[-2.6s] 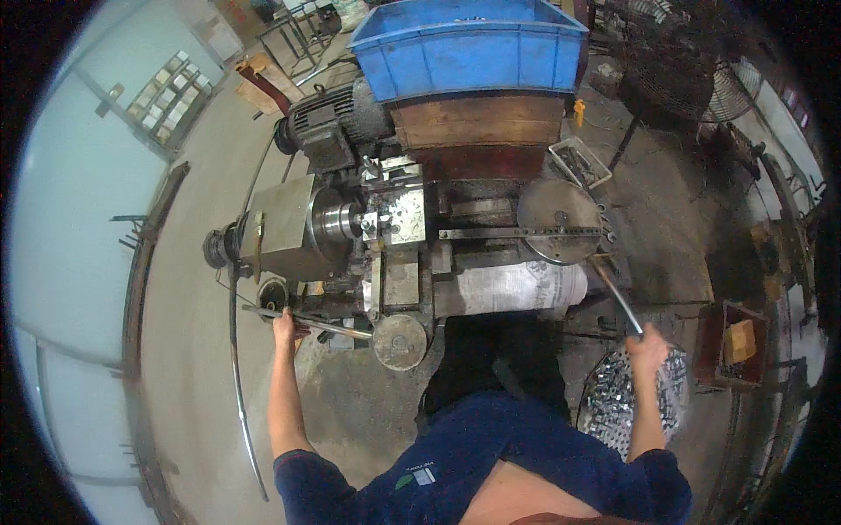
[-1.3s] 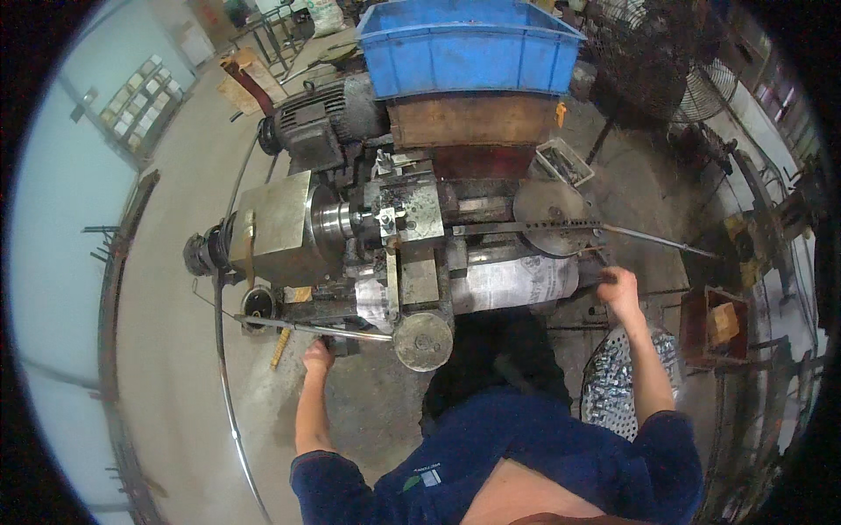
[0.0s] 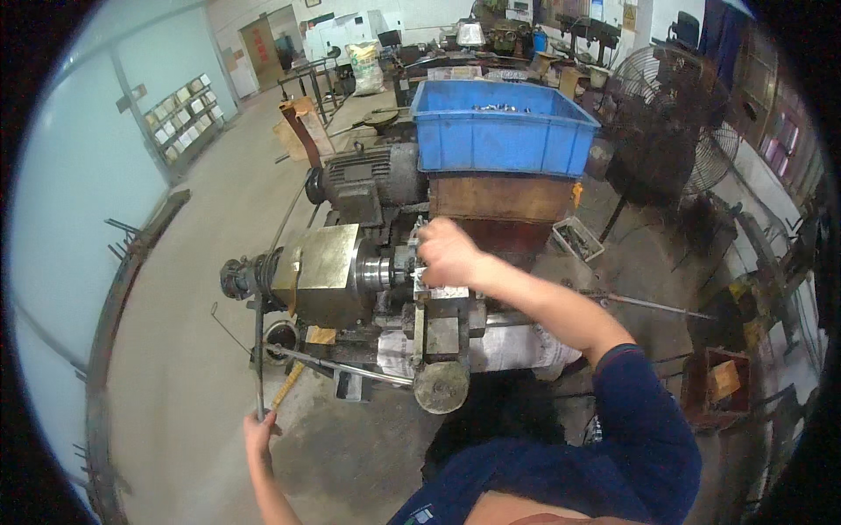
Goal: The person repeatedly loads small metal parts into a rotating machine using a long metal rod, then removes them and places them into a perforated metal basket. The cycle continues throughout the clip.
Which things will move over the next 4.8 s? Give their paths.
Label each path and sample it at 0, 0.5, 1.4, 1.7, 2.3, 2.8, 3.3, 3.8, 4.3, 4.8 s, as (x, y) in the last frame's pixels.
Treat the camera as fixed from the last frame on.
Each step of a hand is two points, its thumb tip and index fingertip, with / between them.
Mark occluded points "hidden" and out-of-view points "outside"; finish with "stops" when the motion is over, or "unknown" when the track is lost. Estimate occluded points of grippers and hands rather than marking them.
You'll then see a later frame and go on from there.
long steel clamping lever rod: (259, 361) (255, 354) (249, 333) (244, 338) (257, 344) (264, 357) (263, 370) (230, 363) (230, 356) (243, 361)
small shiny metal fitting: hidden hidden hidden (625, 419) (607, 303) (409, 266) (396, 270) (401, 265) (399, 273) (399, 273)
left hand: (273, 414)/(272, 417) (269, 411)/(266, 410) (254, 389)/(258, 387) (256, 388)/(259, 386) (266, 389)/(270, 390) (281, 410)/(265, 402) (286, 441)/(274, 443) (218, 433)/(213, 430) (234, 401)/(227, 398) (327, 388)/(320, 380)
right hand: (433, 270)/(435, 257) (543, 168)/(535, 137) (624, 428)/(628, 424) (623, 431)/(629, 427) (647, 331)/(608, 319) (431, 285)/(421, 276) (406, 282)/(405, 276) (400, 267)/(406, 264) (532, 279)/(526, 270) (639, 317)/(640, 309)

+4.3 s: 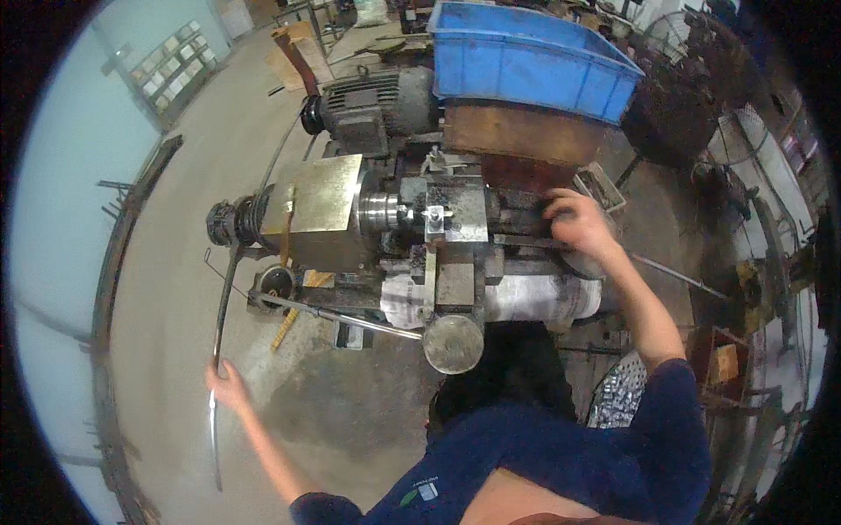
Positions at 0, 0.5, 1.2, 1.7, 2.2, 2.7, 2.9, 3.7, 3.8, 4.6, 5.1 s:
long steel clamping lever rod: (221, 315) (234, 320) (234, 320) (234, 320) (234, 320) (234, 320) (234, 320) (234, 320) (234, 320) (251, 306) (245, 295)
steel feed lever on large disc: (677, 274) (678, 273) (658, 323) (639, 347) (672, 278) stops
small shiny metal fitting: (409, 213) (409, 213) (409, 213) (409, 213) (409, 213) (409, 213) (409, 213) (409, 213) (399, 209) (510, 24) hidden
left hand: (229, 362)/(221, 359) (327, 336)/(319, 327) (303, 294)/(311, 307) (302, 294)/(311, 308) (304, 297)/(309, 308) (339, 331)/(326, 330) (349, 332)/(338, 337) (231, 347)/(226, 342) (222, 370)/(217, 372) (269, 364)/(269, 366) (258, 355)/(257, 346)
right hand: (561, 228)/(554, 217) (659, 282)/(659, 273) (656, 337)/(664, 330) (631, 370)/(639, 362) (667, 289)/(680, 274) (614, 341)/(621, 326) (606, 338)/(607, 327) (435, 223)/(428, 208) (415, 227)/(410, 216) (524, 79)/(510, 42) (664, 209)/(665, 188)

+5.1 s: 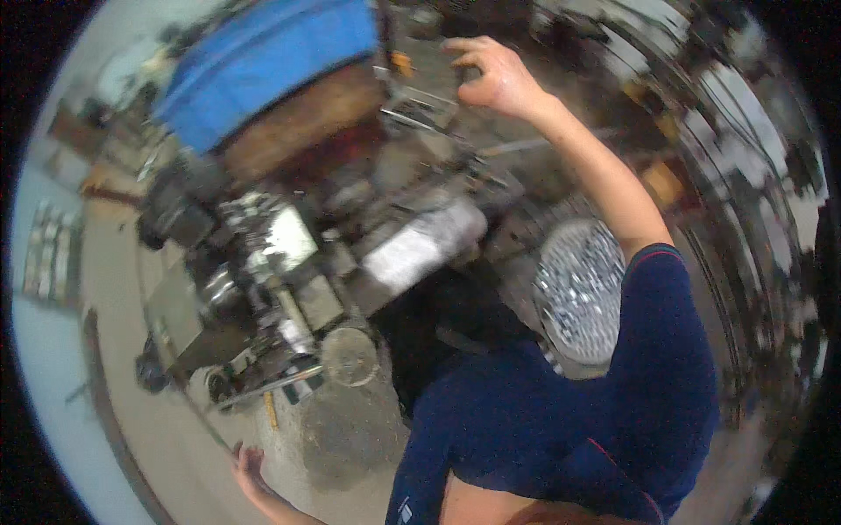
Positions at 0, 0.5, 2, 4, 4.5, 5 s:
long steel clamping lever rod: (195, 413) (194, 403) (221, 436) (205, 434) stops
steel feed lever on large disc: (532, 143) (532, 143) (532, 143) (555, 146) (548, 233) (544, 226)
small shiny metal fitting: hidden (559, 280) (255, 254) stops
left hand: (241, 449)/(238, 442) (233, 442)/(234, 435) (292, 476)/(280, 481) (240, 401)/(245, 404) (236, 380)/(248, 385) (236, 382)/(247, 388)
right hand: (475, 94)/(465, 73) (560, 277)/(558, 274) (266, 265)/(262, 257) (559, 160)/(558, 143) (555, 245)/(562, 234) (557, 244)/(562, 231)

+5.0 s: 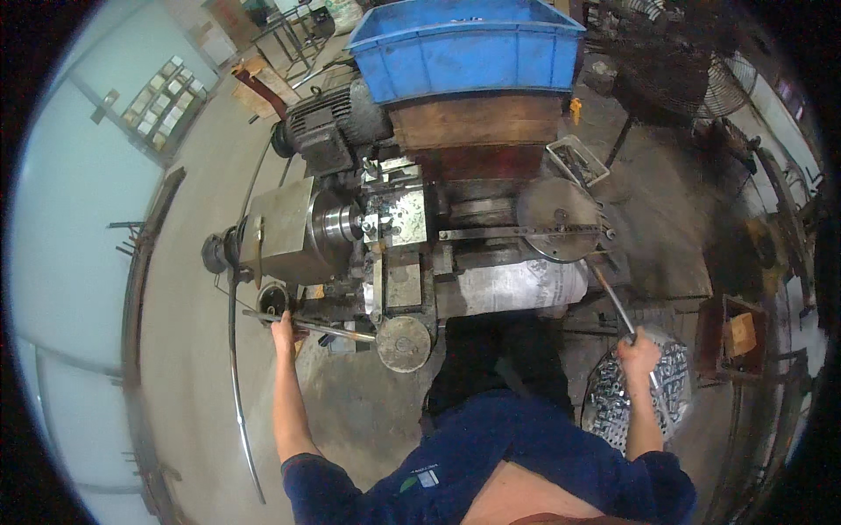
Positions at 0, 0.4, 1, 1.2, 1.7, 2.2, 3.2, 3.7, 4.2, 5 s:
long steel clamping lever rod: (233, 335) (233, 335) (233, 335) (233, 335) (233, 335) (249, 334) (238, 306) (233, 306) (248, 324) (256, 339)
steel feed lever on large disc: (627, 322) (671, 252) (661, 255) stops
small shiny metal fitting: hidden hidden hidden hidden hidden hidden hidden (607, 361) (640, 331) (364, 215)
left hand: (288, 309)/(294, 319) (287, 310)/(296, 315) (349, 335)/(341, 344) (345, 344)/(334, 340) (225, 353)/(223, 353) (277, 394)/(272, 401) (255, 363)/(259, 359) (252, 359)/(256, 357) (264, 362)/(267, 361) (283, 405)/(271, 405)
right hand: (628, 341)/(638, 331) (655, 261)/(668, 236) (601, 321)/(603, 307) (597, 287)/(596, 270) (373, 232)/(367, 218) (364, 239)/(364, 228) (649, 262)/(648, 241) (608, 364)/(611, 364) (645, 335)/(637, 332) (368, 229)/(371, 220)

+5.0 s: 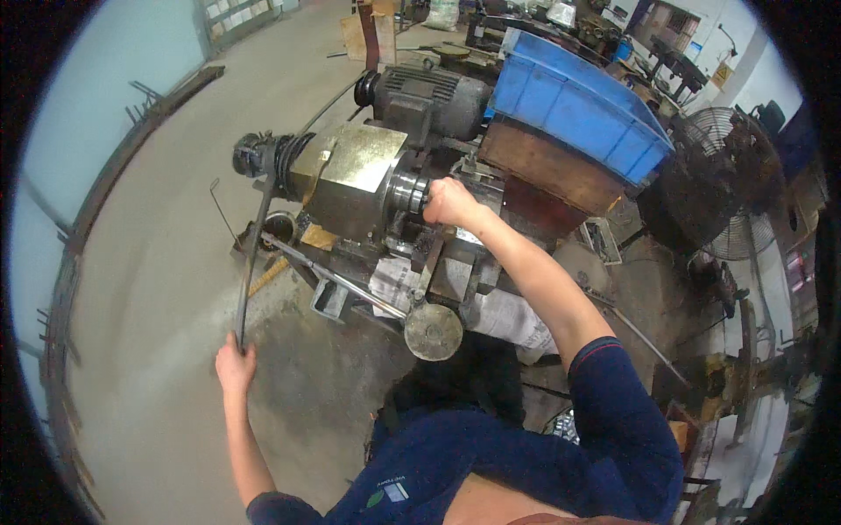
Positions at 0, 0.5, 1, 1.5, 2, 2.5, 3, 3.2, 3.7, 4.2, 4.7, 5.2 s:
long steel clamping lever rod: (250, 262) (250, 262) (248, 260) (212, 260) (220, 248) stops
steel feed lever on large disc: (649, 344) (649, 344) (649, 344) (649, 344) (649, 344) (651, 340) (636, 361) (608, 379) (599, 386) (650, 341) stops
lathe carriage with tool holder: (467, 236) (467, 236) (467, 236) (467, 236) (467, 236) (467, 236) (470, 219) (465, 218) (466, 215) (469, 217) stops
left hand: (250, 345)/(235, 339) (250, 343)/(235, 337) (247, 341)/(236, 343) (180, 312)/(179, 310) (254, 289)/(245, 283) (302, 296)/(302, 286) (288, 244)/(288, 259) (295, 246)/(297, 259) (295, 247)/(295, 259) (300, 244)/(303, 257) (324, 296)/(308, 293) (324, 306)/(312, 300)
right hand: (434, 212)/(437, 204) (437, 213)/(438, 208) (427, 201)/(431, 199) (432, 197)/(439, 191) (547, 258)/(546, 247) (628, 346)/(635, 334) (628, 370)/(637, 362) (598, 399)/(608, 394) (583, 405)/(594, 401) (634, 346)/(654, 332) (579, 380)/(595, 362) (591, 347)/(595, 333)

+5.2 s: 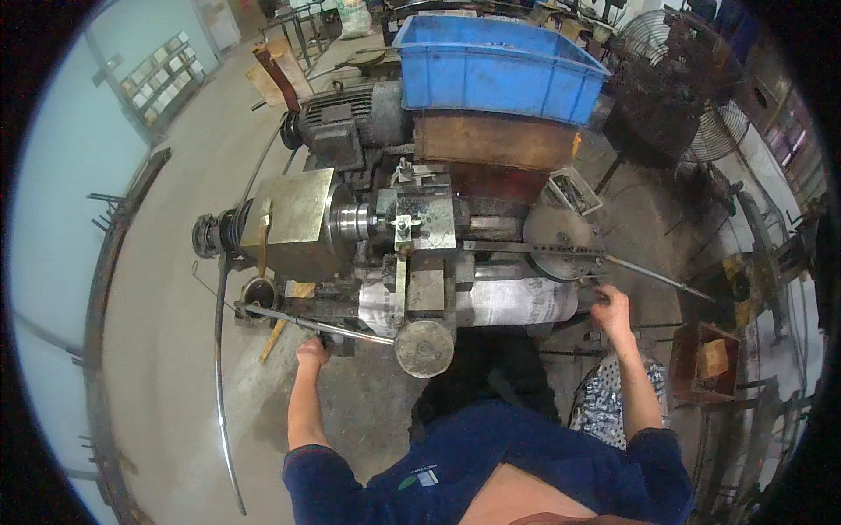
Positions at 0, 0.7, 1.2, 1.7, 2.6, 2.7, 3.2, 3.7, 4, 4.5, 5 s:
long steel clamping lever rod: (218, 331) (225, 325) (236, 323) (239, 320) (226, 302) (226, 300) (224, 312) (241, 323) (243, 332) (242, 333) (213, 331)
small shiny metal fitting: (384, 222) (377, 218) (374, 218) (420, 166) hidden hidden hidden hidden hidden hidden hidden
small shiny metal fitting: hidden hidden hidden hidden hidden hidden (608, 370) (479, 241) (377, 216) (369, 215) (384, 211)
left hand: (329, 347)/(317, 345) (229, 390)/(216, 387) (253, 393)/(245, 396) (264, 389)/(260, 381) (253, 385)/(252, 375) (255, 383)/(254, 373) (251, 381)/(250, 374) (264, 391)/(252, 387) (272, 422)/(258, 418) (267, 413)/(259, 416) (197, 400)/(193, 399)
right hand: (595, 305)/(595, 290) (379, 234)/(382, 223) (379, 238)/(383, 225) (426, 182)/(434, 174) (628, 365)/(626, 353) (614, 382)/(612, 370) (608, 373)/(606, 372) (502, 267)/(485, 255) (393, 236)/(390, 224) (376, 226)/(382, 220) (381, 223)/(389, 216)

